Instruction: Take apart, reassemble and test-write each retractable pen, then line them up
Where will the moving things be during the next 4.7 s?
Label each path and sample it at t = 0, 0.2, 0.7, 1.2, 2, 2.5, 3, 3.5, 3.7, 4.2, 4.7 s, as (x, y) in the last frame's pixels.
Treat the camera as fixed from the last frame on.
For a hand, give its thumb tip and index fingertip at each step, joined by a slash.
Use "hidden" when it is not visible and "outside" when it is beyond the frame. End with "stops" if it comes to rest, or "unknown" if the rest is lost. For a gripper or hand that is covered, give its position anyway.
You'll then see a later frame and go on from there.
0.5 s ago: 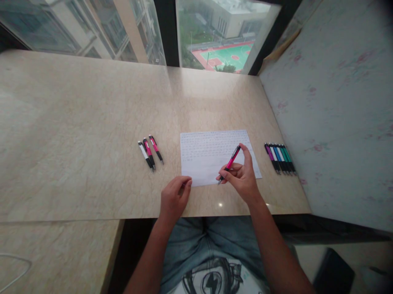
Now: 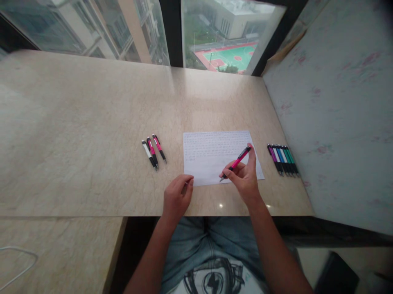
pink retractable pen: (237, 162) (224, 157) (203, 160) (200, 156) (199, 157) (209, 152) (229, 160) (235, 165) (233, 167) (232, 163) (269, 155)
left hand: (191, 182)/(194, 180) (195, 183)/(198, 176) (197, 184)/(200, 176) (197, 184)/(200, 176) (197, 185)/(200, 176) (197, 184)/(200, 176) (194, 182)/(197, 175) (210, 184)/(211, 179) (213, 187)/(213, 182) (211, 186)/(213, 183) (214, 188)/(217, 186)
right hand: (226, 171)/(246, 145) (218, 168)/(222, 168) (198, 158)/(198, 161) (199, 155)/(202, 164) (200, 155)/(203, 164) (212, 150)/(211, 157) (223, 162)/(227, 151) (223, 169)/(241, 152) (222, 170)/(239, 152) (227, 168)/(226, 168) (262, 161)/(261, 159)

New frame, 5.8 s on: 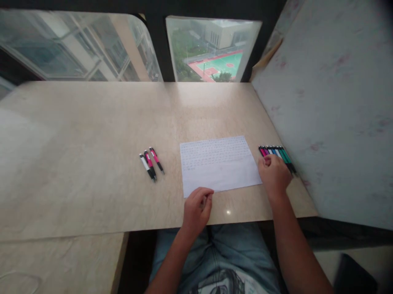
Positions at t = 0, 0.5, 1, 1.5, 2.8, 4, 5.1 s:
pink pen barrel with black clip: (157, 160) (157, 160) (160, 159) (198, 201) (195, 196) (181, 193) (183, 191)
black rubber grip sleeve: hidden hidden hidden (216, 198) (212, 194) hidden (213, 162)
left hand: (209, 197)/(214, 197) (167, 207)/(169, 202) (170, 203)/(170, 198) (204, 201)/(207, 198) (200, 196)/(201, 194) (187, 191)/(189, 190) (190, 191)/(192, 188)
right hand: (261, 160)/(263, 160) (162, 172)/(167, 167) (172, 163)/(173, 165) (223, 193)/(222, 202) (219, 194)/(217, 193) (207, 167)/(201, 160) (211, 164)/(210, 163)

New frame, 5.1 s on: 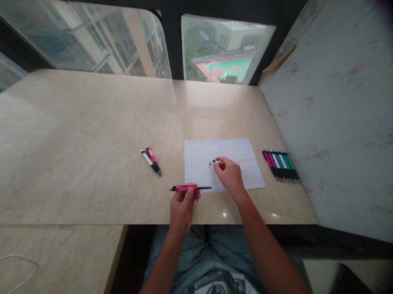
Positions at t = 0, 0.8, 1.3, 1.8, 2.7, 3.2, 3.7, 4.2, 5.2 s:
pink pen barrel with black clip: (186, 188) (193, 188) (194, 189) (196, 189) (196, 188) (193, 187) (188, 185) (186, 185) (196, 185)
black plastic pen tube: (204, 188) (214, 191) (214, 190) (216, 189) (215, 189) (216, 189) (224, 186) (224, 168) (216, 163)
thin ink refill: hidden hidden hidden hidden hidden hidden (208, 187) (207, 185) (218, 187)
left hand: (192, 188)/(194, 186) (200, 188)/(202, 189) (202, 190)/(203, 188) (203, 190)/(204, 188) (202, 190)/(203, 189) (201, 189)/(200, 187) (192, 186)/(192, 184) (190, 187)/(190, 184) (205, 187)/(203, 184)
right hand: (214, 163)/(213, 162) (212, 194)/(212, 194) (215, 194)/(215, 189) (215, 191)/(213, 189) (216, 190)/(213, 191) (218, 190)/(217, 190) (230, 190)/(228, 188) (229, 172)/(224, 169) (221, 190)/(216, 190)

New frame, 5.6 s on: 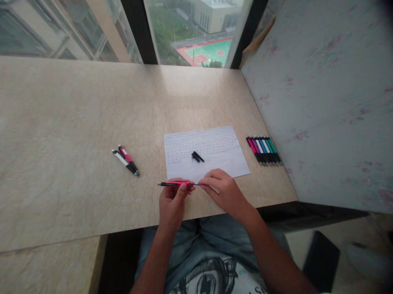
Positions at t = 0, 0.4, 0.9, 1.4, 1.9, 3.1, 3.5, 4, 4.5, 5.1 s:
pink pen barrel with black clip: (176, 184) (172, 182) (174, 184) (173, 181) (176, 181) (182, 182) (186, 182) (175, 185) (185, 186) (197, 176)
thin ink refill: (198, 185) (195, 181) (198, 183) (203, 179) (213, 155) (206, 155) stops
left hand: (187, 185)/(186, 184) (181, 182)/(180, 180) (184, 184)/(185, 182) (181, 182)/(180, 181) (184, 184)/(184, 182) (191, 183)/(188, 181) (195, 183)/(191, 182) (182, 185)/(181, 184) (193, 186)/(190, 186) (187, 187)/(188, 185)
right hand: (203, 185)/(199, 187) (214, 163)/(211, 163) (199, 173)/(196, 177) (212, 185)/(209, 185) (216, 165)/(214, 162) (198, 180)/(193, 184) (200, 181)/(197, 182) (212, 155)/(209, 154) (198, 180)/(194, 184) (204, 182)/(202, 182)

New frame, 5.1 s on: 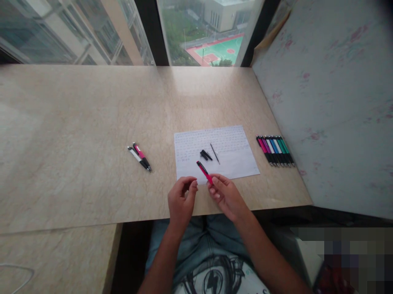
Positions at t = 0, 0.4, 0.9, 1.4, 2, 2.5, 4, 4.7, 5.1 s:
pink pen barrel with black clip: (205, 172) (224, 152) (223, 152) (223, 152) (223, 152) (223, 152) (190, 180) (183, 176) (181, 176)
left hand: (195, 183)/(196, 182) (196, 186)/(198, 186) (194, 185)/(195, 184) (201, 191)/(204, 190) (202, 191)/(204, 191) (200, 190)/(203, 189) (196, 186)/(196, 186) (187, 179)/(188, 178) (186, 179)/(187, 179)
right hand: (212, 179)/(209, 179) (229, 160)/(229, 159) (228, 166)/(226, 171) (210, 188)/(206, 189) (209, 189)/(206, 190) (217, 179)/(217, 188) (200, 188)/(194, 184) (217, 161)/(218, 162) (220, 162)/(219, 165)

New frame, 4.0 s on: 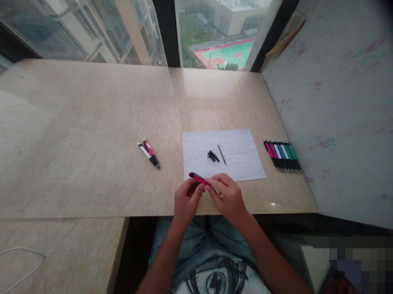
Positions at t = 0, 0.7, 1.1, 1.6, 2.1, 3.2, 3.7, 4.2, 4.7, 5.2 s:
pink pen barrel with black clip: (199, 179) (192, 174) (191, 174) (186, 174) (186, 174) (188, 174) (187, 174) (192, 176) (196, 177) (196, 176)
thin ink refill: (222, 155) (222, 154) (223, 155) (217, 179) (226, 165) (220, 152) stops
small white plastic pen part: hidden hidden hidden hidden hidden hidden (214, 170) (205, 180) (207, 181) (208, 181)
left hand: (205, 185)/(204, 185) (196, 178)/(197, 177) (195, 177)/(196, 177) (191, 177)/(190, 176) (190, 177)/(189, 174) (193, 177)/(192, 174) (193, 177)/(192, 175) (196, 178)/(197, 177) (200, 180)/(201, 179) (200, 180)/(201, 179)
right hand: (209, 187)/(202, 182) (224, 162)/(225, 163) (228, 163)/(227, 167) (230, 185)/(227, 186) (237, 172)/(234, 173) (227, 156)/(223, 155) (215, 172)/(213, 172) (207, 181)/(206, 182) (209, 182)/(207, 182) (210, 181)/(211, 184)

